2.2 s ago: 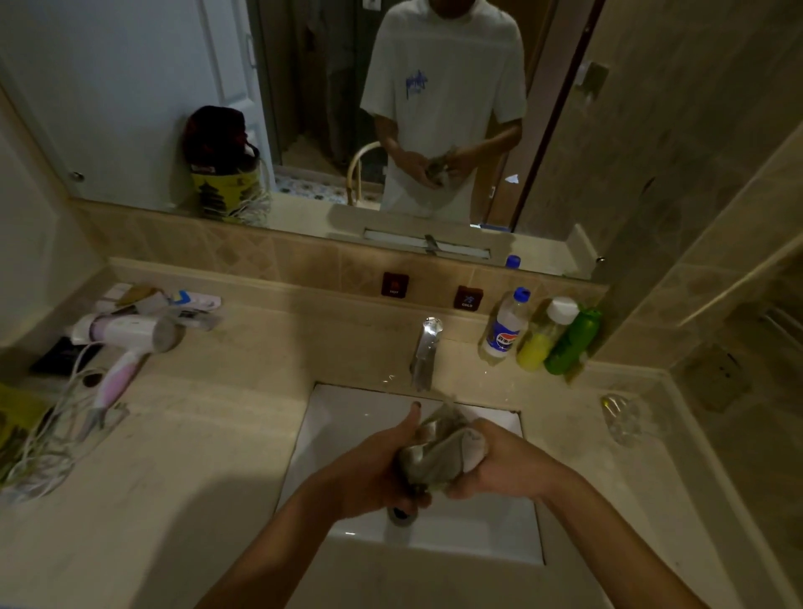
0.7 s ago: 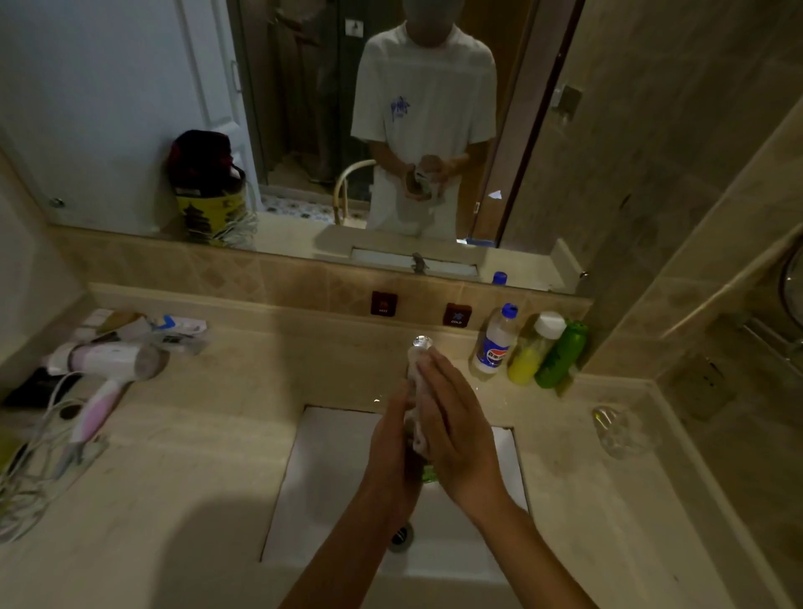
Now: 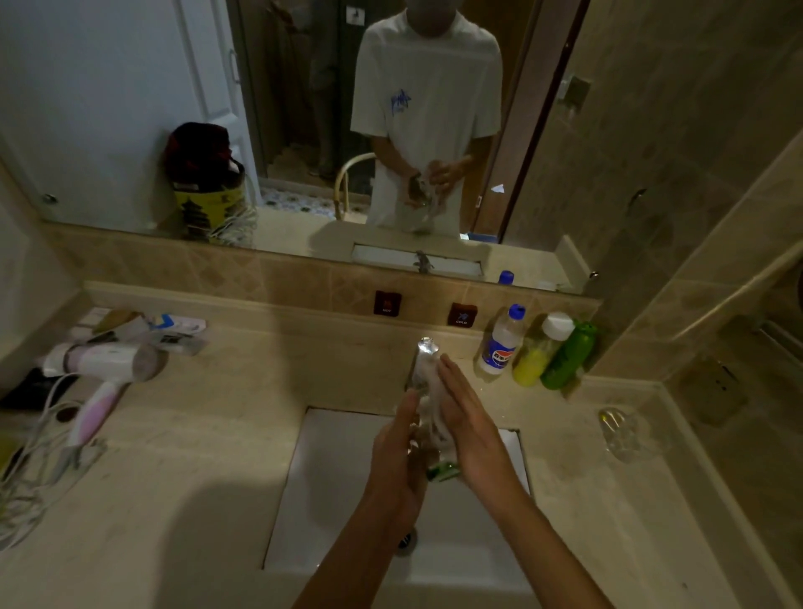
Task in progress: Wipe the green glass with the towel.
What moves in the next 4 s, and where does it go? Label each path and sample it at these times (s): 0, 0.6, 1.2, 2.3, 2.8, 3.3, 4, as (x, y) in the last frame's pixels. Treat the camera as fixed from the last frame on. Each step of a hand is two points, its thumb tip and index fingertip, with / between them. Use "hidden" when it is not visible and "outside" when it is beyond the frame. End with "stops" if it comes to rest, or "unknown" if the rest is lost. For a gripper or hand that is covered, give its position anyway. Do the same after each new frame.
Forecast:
green glass: (433, 450) (430, 459) (421, 460) (409, 492) (442, 492) (438, 458) (475, 469)
small grey towel: (435, 414) (444, 421) (438, 429) (429, 468) (457, 443) (466, 542) (468, 546)
left hand: (418, 399)/(439, 410) (426, 407)/(450, 419) (408, 410)/(445, 424) (418, 438)/(440, 443) (448, 446)/(457, 451) (472, 497)/(434, 424) (498, 517)/(473, 427)
right hand: (440, 392)/(436, 358) (447, 425)/(451, 382) (444, 429)/(446, 389) (424, 487)/(446, 419) (470, 424)/(450, 419) (506, 481)/(460, 470) (490, 468)/(463, 452)

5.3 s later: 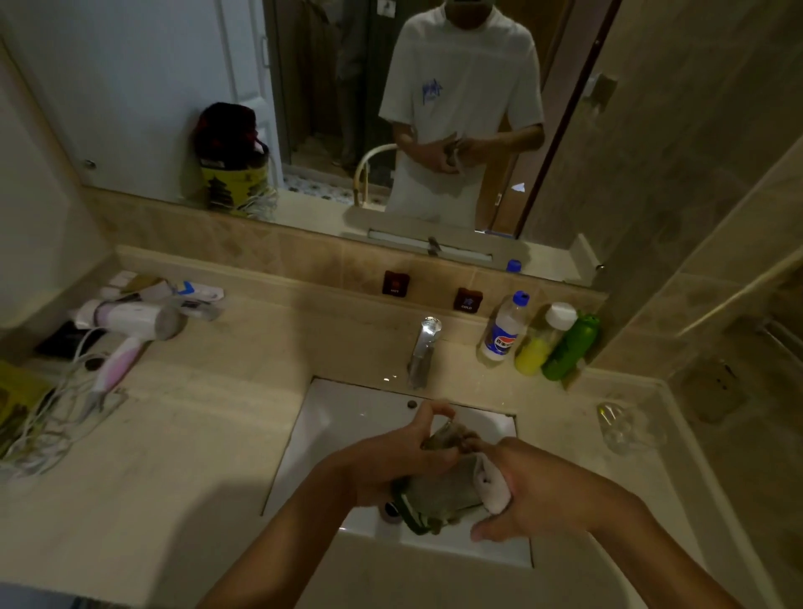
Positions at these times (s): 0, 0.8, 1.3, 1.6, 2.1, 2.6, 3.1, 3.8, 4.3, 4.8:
green glass: (439, 492) (458, 472) (468, 469) (467, 471) (458, 481) (473, 485) (487, 478) (581, 470) (637, 472) (588, 438)
small grey towel: (470, 485) (475, 481) (483, 481) (493, 477) (473, 492) (538, 490) (584, 478) (574, 534) stops
left hand: (466, 464)/(461, 420) (461, 426)/(463, 462) (458, 434)/(472, 461) (455, 444)/(471, 436) (449, 432)/(467, 456) (470, 457)/(469, 474) (473, 466)/(498, 467) (609, 482)/(581, 448) (596, 465)/(607, 466) (477, 501)/(469, 498)
right hand: (466, 530)/(441, 473) (450, 522)/(448, 484) (436, 529)/(441, 482) (462, 524)/(455, 479) (444, 528)/(437, 468) (541, 476)/(517, 480) (594, 489)/(578, 465) (636, 480)/(609, 455) (644, 486)/(629, 442) (582, 460)/(600, 419)

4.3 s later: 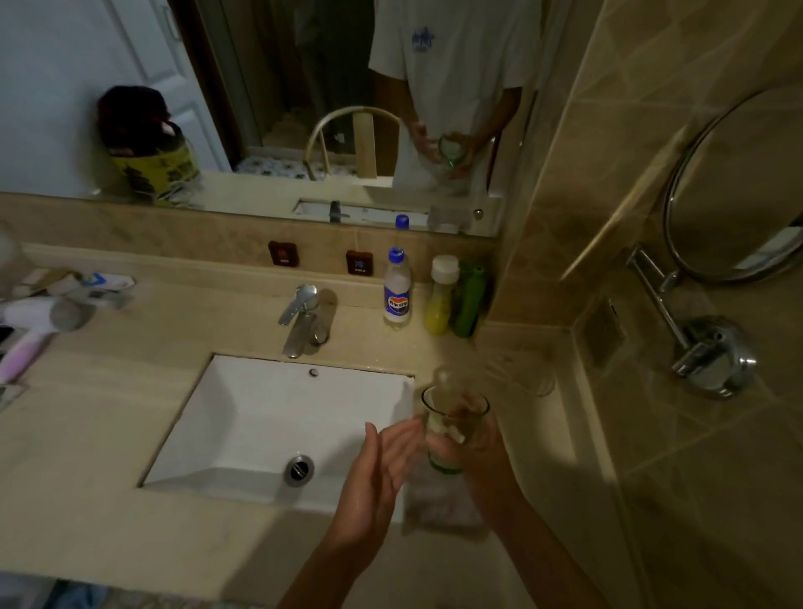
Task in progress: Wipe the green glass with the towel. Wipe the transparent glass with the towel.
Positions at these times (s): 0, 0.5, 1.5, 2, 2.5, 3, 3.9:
green glass: (452, 424) (461, 393) (463, 376) stops
transparent glass: (529, 374) (529, 374) (529, 374) (529, 374) (529, 374) (539, 396) (331, 469)
left hand: (378, 421)/(418, 420) (337, 462)/(335, 460) (322, 506)/(308, 519) (326, 489)/(308, 521) (328, 497)/(315, 500) (326, 499)/(318, 511) (304, 454)/(316, 431)
right hand: (427, 439)/(450, 394) (441, 416)/(473, 373) (447, 395)/(479, 362) (481, 418)/(498, 409) (509, 389)/(538, 367) (517, 425)/(553, 384) (302, 439)/(347, 420)

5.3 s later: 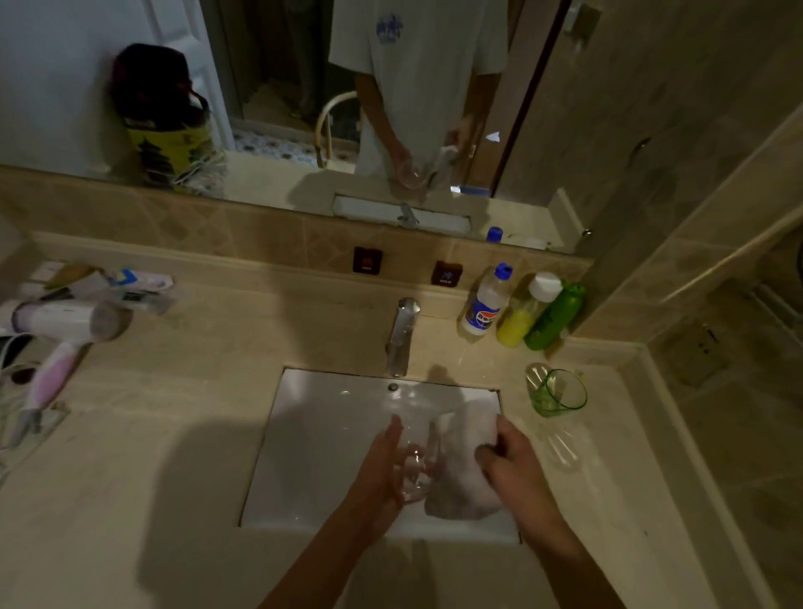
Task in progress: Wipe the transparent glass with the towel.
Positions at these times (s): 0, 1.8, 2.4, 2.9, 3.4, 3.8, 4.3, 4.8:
transparent glass: (417, 467) (421, 440) (418, 439) (403, 440) (417, 452) (428, 453) (418, 440) (402, 446)
small grey towel: (463, 462) (434, 458) (431, 462) (426, 452) (439, 444) (457, 446) (437, 466) (434, 452)
left hand: (410, 419)/(427, 441) (416, 413)/(439, 435) (410, 410)/(421, 433) (410, 415)/(409, 422) (421, 418)/(422, 415) (429, 420)/(447, 437) (406, 419)/(445, 433) (419, 423)/(434, 434)
right hand: (478, 450)/(467, 430) (423, 460)/(443, 417) (416, 479)/(449, 429) (408, 461)/(438, 413) (415, 410)/(441, 389) (455, 433)/(458, 401) (420, 499)/(452, 432) (422, 479)/(448, 418)

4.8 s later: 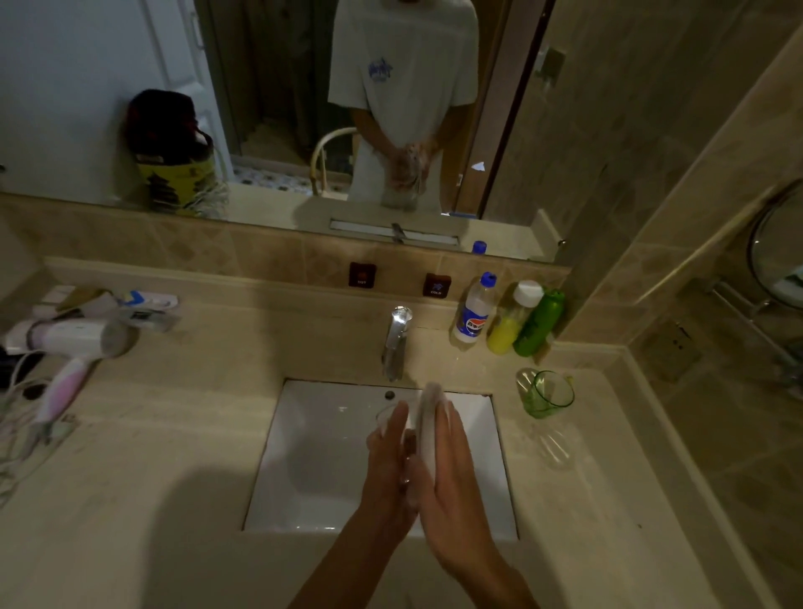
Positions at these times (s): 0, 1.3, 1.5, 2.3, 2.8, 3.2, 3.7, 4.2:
transparent glass: (399, 437) (402, 434) (423, 440) (429, 462) (445, 447) (451, 448) (451, 452) (446, 456)
small grey towel: (428, 433) (431, 437) (452, 423) (453, 461) (459, 455) (469, 465) (470, 470) (465, 473)
left hand: (413, 408)/(428, 423) (416, 406)/(431, 424) (437, 404)/(444, 423) (444, 406)/(470, 460) (431, 392)/(451, 446) (449, 430)/(450, 425) (436, 473)/(443, 432) (433, 470)/(436, 441)
right hand: (417, 453)/(439, 401) (417, 456)/(445, 409) (442, 412)/(456, 379) (437, 511)/(428, 475) (432, 486)/(432, 460) (440, 480)/(435, 449) (443, 491)/(434, 457) (436, 497)/(429, 467)

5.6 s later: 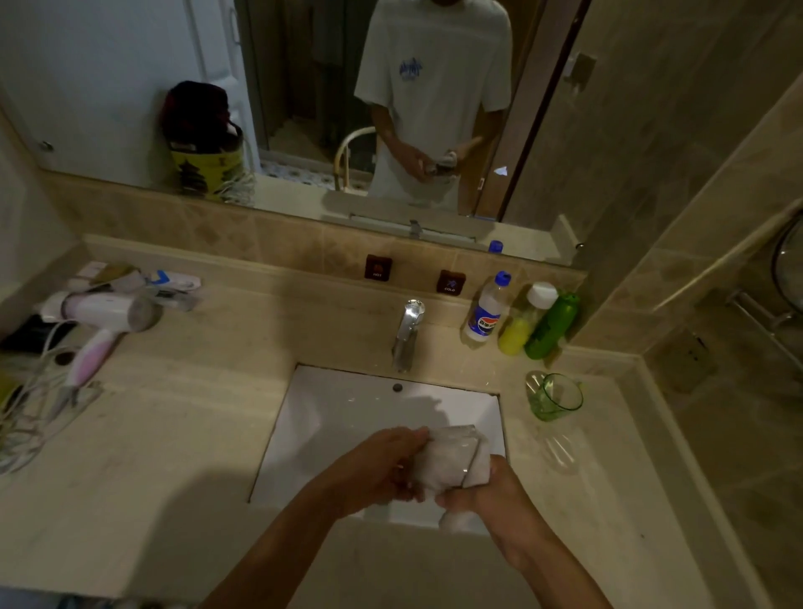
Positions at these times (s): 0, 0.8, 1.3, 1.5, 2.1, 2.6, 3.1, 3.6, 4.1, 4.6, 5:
transparent glass: (444, 458) (448, 450) (439, 454) (431, 455) (418, 485) (425, 421) (457, 406) (483, 420) (468, 444) (472, 467) (498, 466)
small grey towel: (458, 467) (465, 465) (458, 466) (448, 463) (459, 464) (451, 408) (456, 466) (485, 489) (553, 488) (562, 488) (574, 508)
left hand: (432, 433)/(435, 448) (434, 442)/(443, 418) (433, 446)/(440, 428) (430, 427)/(438, 452) (457, 467)/(462, 447) (445, 394)/(460, 404) (472, 423)/(438, 366) (506, 452)/(478, 385) (479, 439)/(450, 410) (456, 471)/(472, 454) (515, 449)/(504, 456)
right hand: (440, 504)/(428, 472) (446, 494)/(434, 465) (444, 519)/(435, 494) (438, 518)/(427, 492) (466, 498)/(437, 475) (425, 446)/(453, 385) (482, 410)/(448, 405) (511, 445)/(470, 433) (562, 466)/(549, 471) (564, 529)/(544, 486) (578, 502)/(560, 509)

